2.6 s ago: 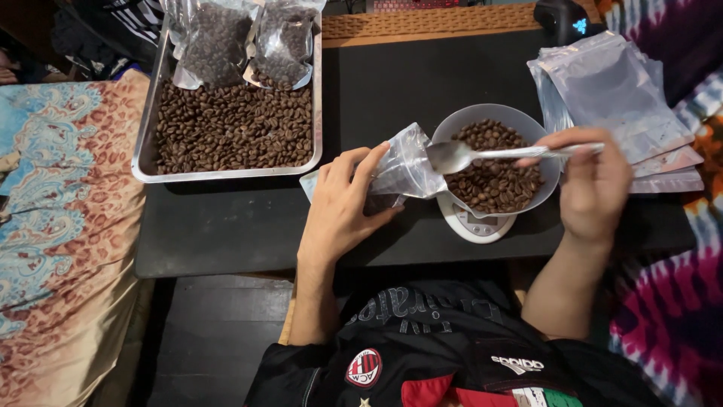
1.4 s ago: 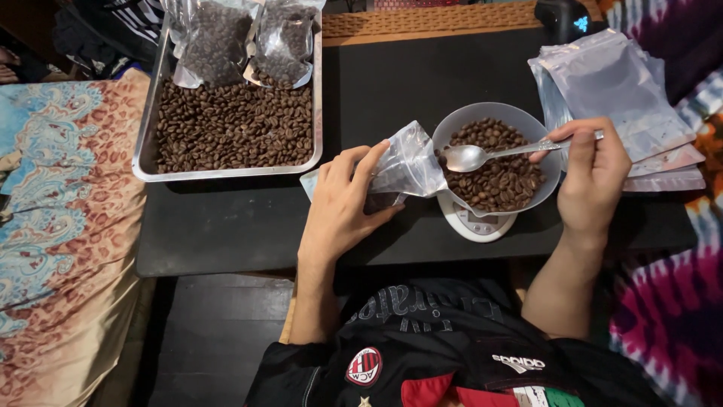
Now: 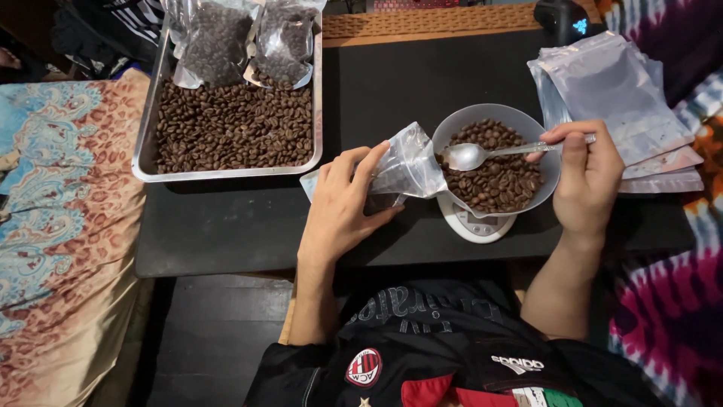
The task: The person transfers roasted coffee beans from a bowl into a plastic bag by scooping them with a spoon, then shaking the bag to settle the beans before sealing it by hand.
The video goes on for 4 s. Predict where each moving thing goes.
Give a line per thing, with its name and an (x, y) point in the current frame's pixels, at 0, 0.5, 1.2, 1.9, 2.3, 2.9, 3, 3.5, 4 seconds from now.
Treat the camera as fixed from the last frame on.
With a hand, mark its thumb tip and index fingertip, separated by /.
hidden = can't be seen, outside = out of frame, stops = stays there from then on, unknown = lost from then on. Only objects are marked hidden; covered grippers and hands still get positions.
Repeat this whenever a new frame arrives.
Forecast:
right hand: (574, 132)/(554, 137) (583, 130)/(562, 135) (577, 151)/(553, 146) (582, 130)/(561, 136) (585, 129)/(563, 135) (583, 130)/(565, 137) (568, 134)/(557, 137) (571, 136)/(555, 138) (592, 143)/(571, 139)

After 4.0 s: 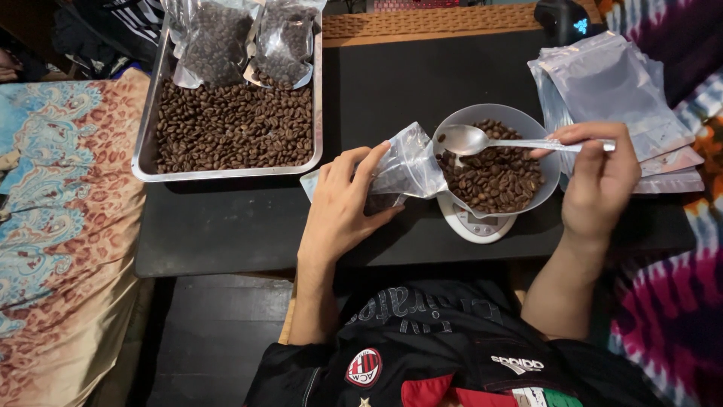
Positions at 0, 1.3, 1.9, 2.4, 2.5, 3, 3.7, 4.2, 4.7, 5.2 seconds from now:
metal spoon: (517, 142) (512, 149) (515, 147) (518, 144) (519, 144) (517, 149) (509, 150) (511, 149) (516, 150) (497, 162)
right hand: (593, 142)/(571, 138) (573, 134)/(557, 137) (577, 133)/(561, 135) (587, 133)/(568, 133) (594, 135)/(572, 135) (581, 139)/(559, 136) (571, 136)/(555, 139) (580, 136)/(561, 139) (599, 141)/(575, 140) (559, 169)/(543, 159)

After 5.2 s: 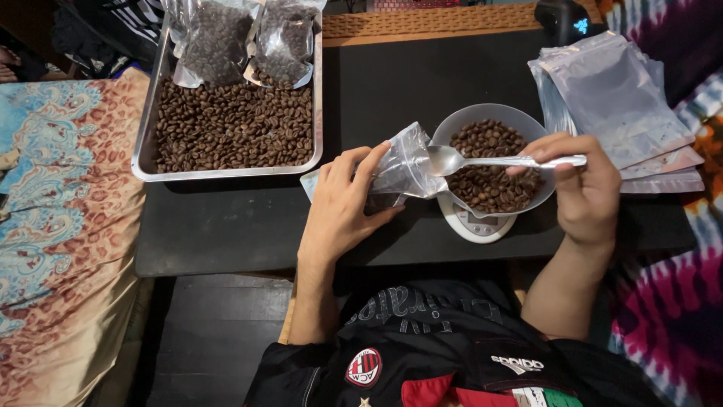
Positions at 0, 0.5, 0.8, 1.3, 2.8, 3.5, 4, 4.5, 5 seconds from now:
metal spoon: (498, 161) (489, 164) (488, 163) (542, 159) (535, 161) (516, 135) (560, 169) (571, 167) (539, 137)
right hand: (561, 168)/(544, 157) (545, 172)/(531, 163) (541, 173)/(524, 160) (622, 149)/(600, 150) (602, 152)/(577, 150) (552, 143)/(538, 135) (634, 139)/(608, 147) (638, 163)/(606, 164) (576, 143)/(559, 137)

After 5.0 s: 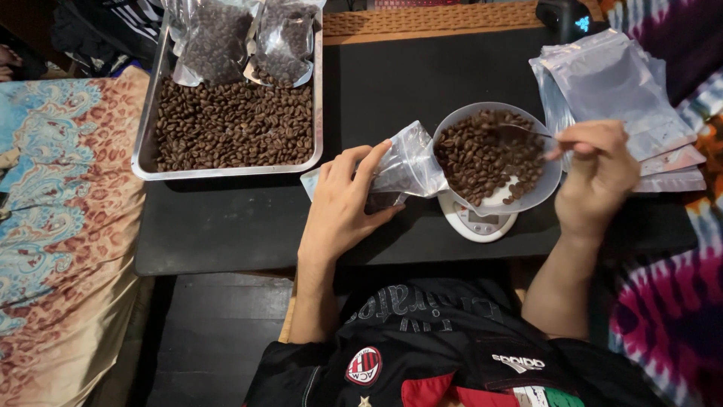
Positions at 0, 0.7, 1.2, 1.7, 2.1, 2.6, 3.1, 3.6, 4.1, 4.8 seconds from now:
metal spoon: (540, 136) (519, 148) (538, 153) (541, 153) (541, 152) (509, 153) (500, 152) (530, 148) (528, 146) (511, 151)
right hand: (578, 142)/(561, 136) (570, 137)/(557, 137) (612, 130)/(599, 140) (622, 131)/(606, 140) (621, 131)/(605, 142) (576, 147)/(563, 143) (557, 157)/(550, 150) (596, 133)/(584, 138) (594, 134)/(580, 136) (589, 146)/(569, 143)

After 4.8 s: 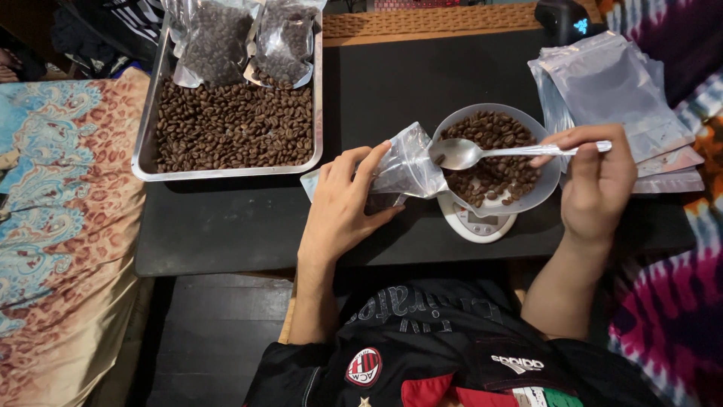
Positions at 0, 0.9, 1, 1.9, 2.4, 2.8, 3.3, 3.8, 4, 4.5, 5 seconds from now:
metal spoon: (511, 151) (519, 145) (519, 144) (527, 148) (531, 146) (533, 150) (532, 146) (536, 151) (543, 149) (547, 149) (521, 152)
right hand: (588, 146)/(569, 143) (581, 133)/(568, 135) (578, 132)/(566, 135) (609, 136)/(588, 139) (622, 147)/(595, 144) (604, 134)/(584, 136) (608, 133)/(587, 136) (610, 133)/(593, 137) (614, 134)/(600, 140) (623, 140)/(593, 148) (605, 156)/(565, 152)

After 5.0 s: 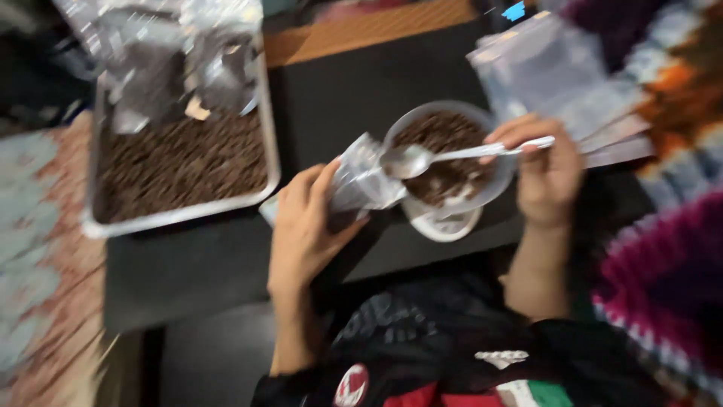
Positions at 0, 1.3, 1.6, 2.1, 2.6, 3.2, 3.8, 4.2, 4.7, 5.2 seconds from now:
metal spoon: (459, 154) (471, 143) (467, 140) (467, 135) (466, 137) (466, 139) (459, 142) (459, 141) (445, 153) (462, 147)
right hand: (532, 149)/(501, 147) (521, 130)/(519, 127) (512, 125)/(513, 127) (514, 121)/(512, 124) (509, 118)/(509, 126) (526, 125)/(518, 125) (503, 132)/(502, 131) (501, 135)/(501, 133) (502, 158)/(496, 150) (510, 131)/(504, 132)

